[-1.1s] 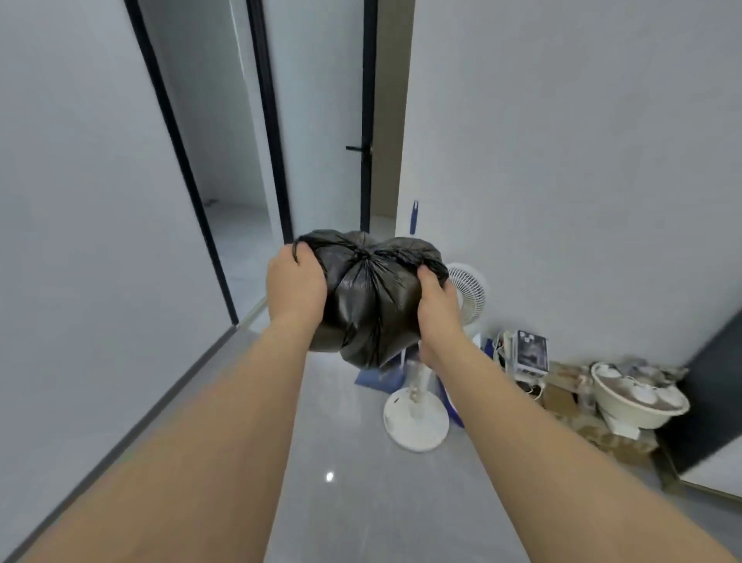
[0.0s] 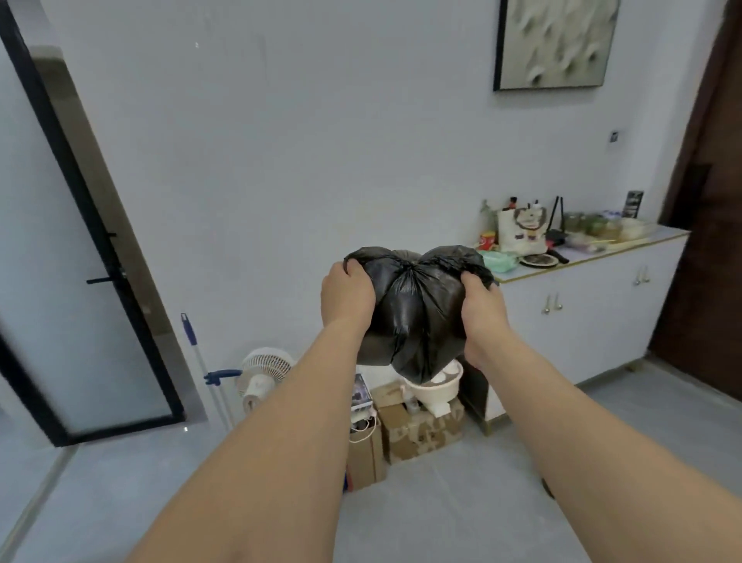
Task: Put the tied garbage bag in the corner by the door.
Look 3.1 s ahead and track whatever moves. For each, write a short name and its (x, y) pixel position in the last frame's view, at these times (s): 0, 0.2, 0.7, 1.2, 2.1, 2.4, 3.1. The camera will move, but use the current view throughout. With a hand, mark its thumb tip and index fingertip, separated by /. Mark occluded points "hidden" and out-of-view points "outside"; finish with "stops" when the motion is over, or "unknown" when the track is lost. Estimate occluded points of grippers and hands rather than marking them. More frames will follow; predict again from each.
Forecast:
tied black garbage bag: (417, 310) (538, 304) outside outside outside outside outside
left hand: (347, 261)/(354, 270) (471, 252)/(477, 260) (731, 255)/(730, 263) outside outside outside outside
right hand: (462, 269)/(462, 275) (597, 272)/(592, 275) outside outside outside outside outside

